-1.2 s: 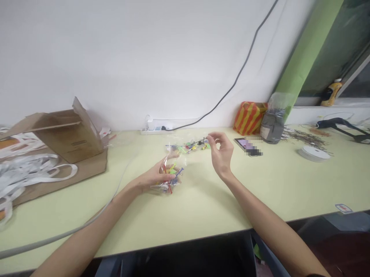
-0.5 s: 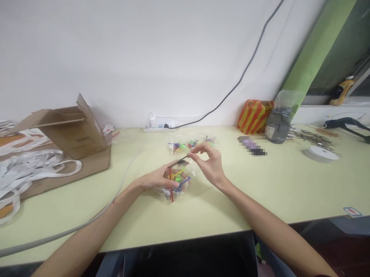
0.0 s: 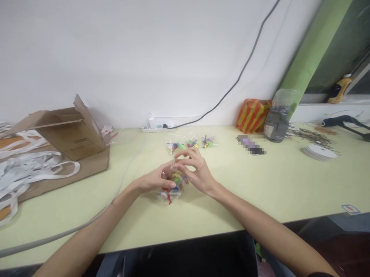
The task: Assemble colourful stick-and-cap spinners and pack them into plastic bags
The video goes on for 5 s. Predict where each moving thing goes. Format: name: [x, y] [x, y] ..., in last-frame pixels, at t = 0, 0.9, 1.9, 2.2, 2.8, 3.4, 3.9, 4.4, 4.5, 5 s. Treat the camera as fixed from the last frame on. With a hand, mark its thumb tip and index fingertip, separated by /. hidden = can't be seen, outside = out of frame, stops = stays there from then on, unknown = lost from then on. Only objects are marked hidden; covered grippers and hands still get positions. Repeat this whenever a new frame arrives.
clear plastic bag of colourful spinners: [173, 185] [168, 154] [176, 167] [176, 169] [172, 176] [167, 178] [156, 156] [152, 148] [153, 148] [157, 149]
left hand: [176, 185]/[187, 164] [170, 155]/[171, 153] [173, 155]/[177, 157] [167, 150]/[171, 148] [165, 153]/[162, 157] [170, 156]/[168, 153] [156, 142]/[153, 141] [152, 143]/[152, 141] [152, 143]/[152, 141] [164, 143]/[165, 134]
right hand: [179, 161]/[175, 165] [180, 165]/[179, 160] [182, 155]/[182, 162] [187, 151]/[185, 155] [191, 156]/[185, 160] [182, 156]/[182, 162] [183, 163]/[179, 159] [182, 164]/[180, 157] [182, 163]/[179, 157] [180, 166]/[175, 160]

